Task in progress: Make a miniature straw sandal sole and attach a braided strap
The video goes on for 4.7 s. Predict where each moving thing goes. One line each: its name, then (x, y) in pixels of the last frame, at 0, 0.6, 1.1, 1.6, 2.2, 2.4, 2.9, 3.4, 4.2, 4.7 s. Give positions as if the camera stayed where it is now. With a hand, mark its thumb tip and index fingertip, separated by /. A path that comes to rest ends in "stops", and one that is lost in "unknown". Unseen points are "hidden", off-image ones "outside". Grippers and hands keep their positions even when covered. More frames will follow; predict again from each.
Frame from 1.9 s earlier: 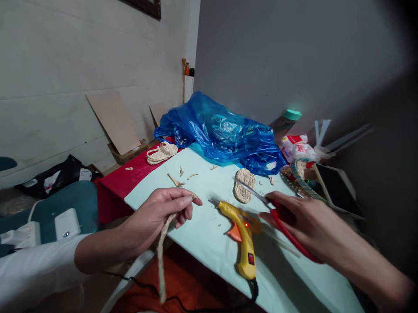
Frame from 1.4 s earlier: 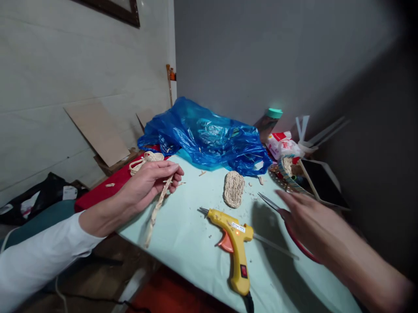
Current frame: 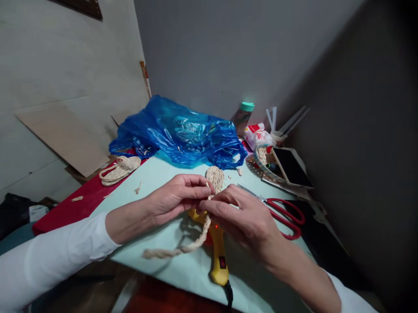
braided straw strand: (197, 242) (211, 196) (213, 199) (211, 202) (212, 197) (213, 197) (213, 197) (211, 198) (214, 204) (211, 207)
left hand: (216, 193)/(214, 193) (196, 178)/(211, 178) (200, 185)/(213, 185) (209, 186)/(212, 186) (209, 182)/(212, 182) (211, 180)/(214, 181) (211, 180)/(214, 184) (213, 180)/(210, 174) (225, 184)/(224, 177) (216, 186)/(212, 169)
right hand: (214, 214)/(199, 212) (233, 198)/(228, 203) (232, 196)/(224, 195) (229, 197)/(219, 192) (227, 193)/(220, 188) (226, 193)/(220, 190) (228, 191)/(218, 189) (225, 189)/(218, 191) (223, 190)/(220, 188) (220, 188)/(219, 184)

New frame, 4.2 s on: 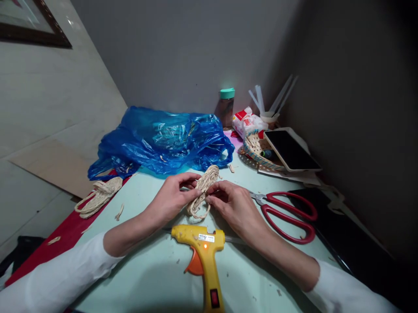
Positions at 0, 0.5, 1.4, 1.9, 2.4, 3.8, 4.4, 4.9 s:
braided straw strand: (200, 217) (194, 224) (239, 242) (230, 246) (226, 251) (184, 204) (187, 202) hidden
woven straw sandal sole: (203, 188) (192, 192) (191, 190) (188, 192) (186, 193) (159, 167) (164, 165) hidden
left hand: (207, 191)/(207, 182) (195, 198)/(192, 177) (194, 188)/(191, 174) (196, 192)/(194, 181) (198, 191)/(196, 186) (167, 161)/(162, 159) (170, 160)/(168, 157) unknown
right hand: (211, 197)/(206, 196) (204, 198)/(201, 193) (204, 188)/(210, 183) (204, 194)/(206, 188) (202, 195)/(203, 188) (210, 234)/(217, 250) (206, 266)/(207, 241) (194, 277)/(211, 257)

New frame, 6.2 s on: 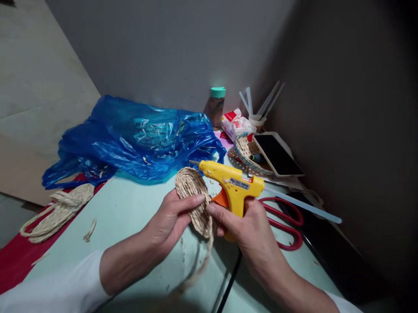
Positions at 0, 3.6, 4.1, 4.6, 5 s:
braided straw strand: (208, 252) (166, 225) (170, 230) (167, 229) (160, 217)
woven straw sandal sole: (195, 201) (159, 191) (163, 194) (160, 191) (149, 180)
yellow hot glue gun: (235, 187) hidden (233, 206) (231, 203) (230, 191)
left hand: (207, 195)/(206, 185) (165, 184)/(164, 178) (170, 187)/(168, 181) (167, 184)/(164, 178) (156, 174)/(150, 171)

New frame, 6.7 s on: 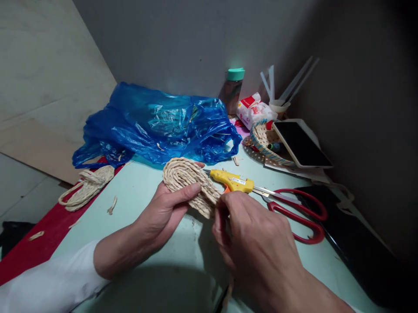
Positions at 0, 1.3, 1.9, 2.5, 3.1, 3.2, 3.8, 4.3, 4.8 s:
braided straw strand: (229, 291) (247, 286) (249, 291) (238, 279) (219, 215) (218, 215) (258, 295) (216, 214) (233, 267)
woven straw sandal sole: (191, 186) (192, 191) (194, 193) (195, 198) (197, 202) (197, 202) (196, 202) (196, 204) (193, 199)
left hand: (203, 184)/(200, 163) (210, 194)/(205, 164) (213, 199)/(206, 170) (215, 207)/(209, 180) (212, 211)/(208, 183) (216, 211)/(209, 184) (215, 220)/(215, 194) (218, 211)/(216, 196) (211, 203)/(211, 186)
right hand: (224, 210)/(222, 221) (229, 214)/(231, 224) (228, 218)/(232, 227) (224, 210)/(225, 213) (227, 209)/(225, 216) (226, 210)/(223, 216) (225, 209)/(222, 218) (222, 208)/(219, 216) (222, 207)/(217, 212)

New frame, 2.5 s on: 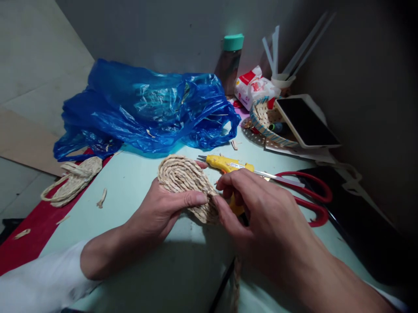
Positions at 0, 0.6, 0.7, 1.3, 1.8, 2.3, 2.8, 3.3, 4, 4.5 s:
braided straw strand: (237, 271) (216, 204) (215, 204) (260, 287) (213, 202) (232, 259) (238, 259) (250, 271) (251, 280) (182, 236)
woven straw sandal sole: (188, 187) (191, 191) (191, 191) (190, 191) (190, 193) (186, 188) (188, 190) (189, 188) (184, 182) (179, 162)
left hand: (211, 195)/(204, 166) (208, 199)/(203, 170) (212, 200)/(205, 170) (212, 209)/(212, 181) (215, 200)/(213, 183) (207, 191)/(205, 172) (210, 196)/(207, 174) (219, 201)/(215, 177) (203, 186)/(201, 169) (186, 166)/(186, 156)
right hand: (221, 198)/(223, 200) (225, 196)/(223, 204) (223, 197)/(221, 204) (222, 196)/(220, 206) (219, 196)/(216, 204) (218, 195)/(213, 200) (213, 197)/(214, 205) (218, 195)/(218, 199) (210, 194)/(214, 161) (260, 156)/(258, 164)

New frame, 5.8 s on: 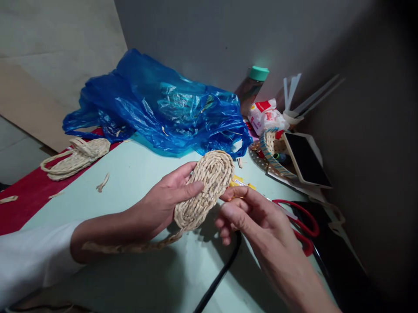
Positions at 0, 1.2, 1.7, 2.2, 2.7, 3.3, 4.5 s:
braided straw strand: (153, 246) (182, 266) (168, 258) (148, 246) (174, 247) (175, 244) (155, 217)
woven straw sandal sole: (204, 190) (210, 195) (202, 191) (193, 183) (197, 178) (205, 180) (193, 170)
left hand: (209, 180)/(215, 164) (220, 214)/(221, 184) (211, 204)/(217, 178) (202, 191)/(210, 175) (210, 187)/(210, 162) (215, 190)/(214, 168) (187, 165)/(200, 158)
right hand: (222, 200)/(222, 201) (211, 211)/(221, 223) (227, 194)/(234, 196) (253, 183)/(248, 191) (242, 188)/(256, 226) (241, 193)/(235, 206) (242, 192)/(248, 227)

